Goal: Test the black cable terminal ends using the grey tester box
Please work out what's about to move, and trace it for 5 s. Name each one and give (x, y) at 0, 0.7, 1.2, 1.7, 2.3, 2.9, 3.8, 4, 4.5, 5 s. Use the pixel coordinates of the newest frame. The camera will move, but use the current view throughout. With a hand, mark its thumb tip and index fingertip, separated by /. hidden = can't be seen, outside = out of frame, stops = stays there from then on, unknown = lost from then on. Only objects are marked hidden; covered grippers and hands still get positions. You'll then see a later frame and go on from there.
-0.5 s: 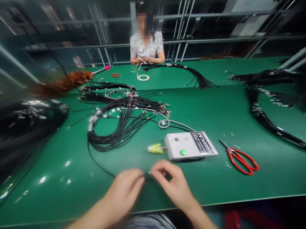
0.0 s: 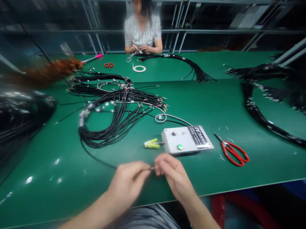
left hand: (149, 171)/(154, 174) (146, 170)/(149, 174) (145, 171)/(146, 177) (145, 170)/(145, 177) (144, 170)/(145, 181) (144, 167)/(144, 180) (146, 172)/(148, 177) (146, 172)/(148, 176) (146, 173)/(148, 177) (148, 171)/(150, 166)
right hand: (159, 160)/(156, 162) (154, 167)/(152, 170) (154, 167)/(151, 169) (151, 166)/(149, 169) (150, 163)/(149, 162) (152, 164)/(149, 164) (153, 170)/(152, 163) (156, 168)/(155, 168) (150, 172)/(152, 182) (147, 171)/(149, 180)

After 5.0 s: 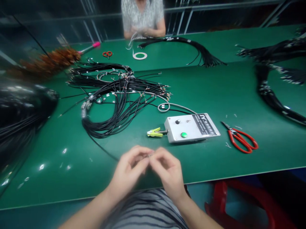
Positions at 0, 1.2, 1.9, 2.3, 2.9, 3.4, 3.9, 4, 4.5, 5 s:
single black cable: (101, 148) (99, 145) (98, 147) (98, 147) (99, 149) (99, 154) (100, 155) (99, 155) (99, 153) (99, 149)
left hand: (151, 158)/(153, 154) (142, 142)/(140, 149) (138, 140)/(136, 146) (140, 143)/(140, 149) (150, 152)/(149, 149) (145, 150)/(143, 152) (147, 152)/(145, 154) (147, 152)/(145, 155) (149, 153)/(141, 145) (146, 153)/(146, 156)
right hand: (150, 158)/(152, 166) (150, 149)/(149, 139) (152, 150)/(147, 151) (141, 149)/(144, 149) (144, 152)/(144, 153) (151, 150)/(148, 152) (148, 154)/(147, 152) (147, 153)/(147, 155) (152, 153)/(151, 148) (148, 147)/(148, 149)

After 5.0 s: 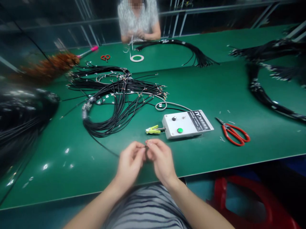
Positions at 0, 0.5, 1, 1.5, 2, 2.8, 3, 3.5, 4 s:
single black cable: (101, 145) (101, 145) (101, 147) (100, 153) (97, 153) (100, 146) (101, 146) (100, 147) (99, 151)
left hand: (146, 148)/(146, 151) (145, 146)/(143, 149) (147, 145)/(147, 145) (144, 145)/(145, 148) (142, 142)/(143, 146) (143, 130)/(145, 134) stops
right hand: (147, 142)/(147, 144) (149, 142)/(147, 142) (148, 146)/(148, 152) (154, 146)/(151, 143) (157, 137)/(155, 138) (157, 126)/(156, 130) (157, 126)/(156, 131) (156, 129)/(156, 128) (192, 144)/(185, 142)

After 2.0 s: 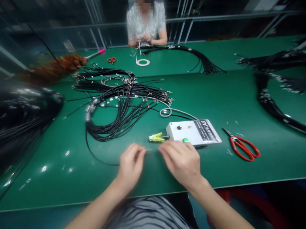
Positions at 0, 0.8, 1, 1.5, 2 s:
single black cable: (98, 160) (101, 152) (103, 152) (101, 153) (100, 156)
left hand: (144, 150)/(146, 154) (146, 137)/(148, 142) (147, 137)/(149, 141) stops
right hand: (161, 146)/(159, 147) (161, 133)/(159, 138) (161, 133)/(160, 138) (160, 136)/(160, 136) (198, 156)/(191, 154)

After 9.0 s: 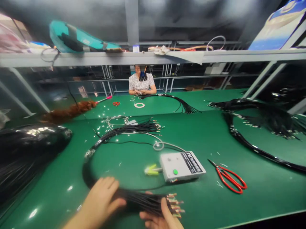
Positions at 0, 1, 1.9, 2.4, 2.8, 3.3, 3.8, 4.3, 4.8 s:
bundle of black cables: (87, 167) (80, 161) stops
single black cable: hidden (144, 189) (151, 195) (150, 197) (147, 194) (147, 195) (146, 192) stops
left hand: (126, 197)/(118, 190) (142, 194)/(143, 194) (148, 197)/(151, 201) (147, 201)/(152, 204) (144, 196)/(151, 202) (146, 197)/(146, 205) (146, 195)/(145, 204) (145, 194)/(146, 202) (145, 191)/(146, 191)
right hand: (159, 195)/(146, 201) (161, 191)/(154, 183) (157, 188)/(156, 195) (152, 198)/(149, 192) (176, 168)/(175, 170) (159, 185)/(161, 191) (148, 195)/(150, 191) (147, 190)/(149, 196) (145, 188)/(146, 193)

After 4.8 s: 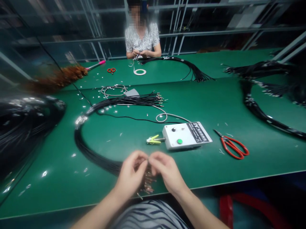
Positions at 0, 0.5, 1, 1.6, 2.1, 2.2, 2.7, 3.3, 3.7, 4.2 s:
single black cable: (147, 160) (149, 158) (145, 160) (143, 149) (145, 142) (145, 142) (146, 142) (146, 142) (142, 144) (145, 156)
left hand: (148, 160)/(149, 160) (152, 158)/(151, 159) (143, 158)/(145, 163) (142, 148)/(144, 152) (145, 140)/(145, 143) (146, 139)/(145, 143) (147, 139)/(145, 143) (147, 140)/(146, 143) (142, 143)/(140, 146) (139, 159)/(142, 155)
right hand: (148, 158)/(149, 162) (147, 160)/(148, 164) (152, 160)/(150, 162) (158, 147)/(157, 145) (158, 137)/(159, 141) (158, 137)/(158, 141) (158, 139)/(157, 141) (186, 154)/(182, 153) (181, 154)/(178, 149) (151, 153)/(152, 156)

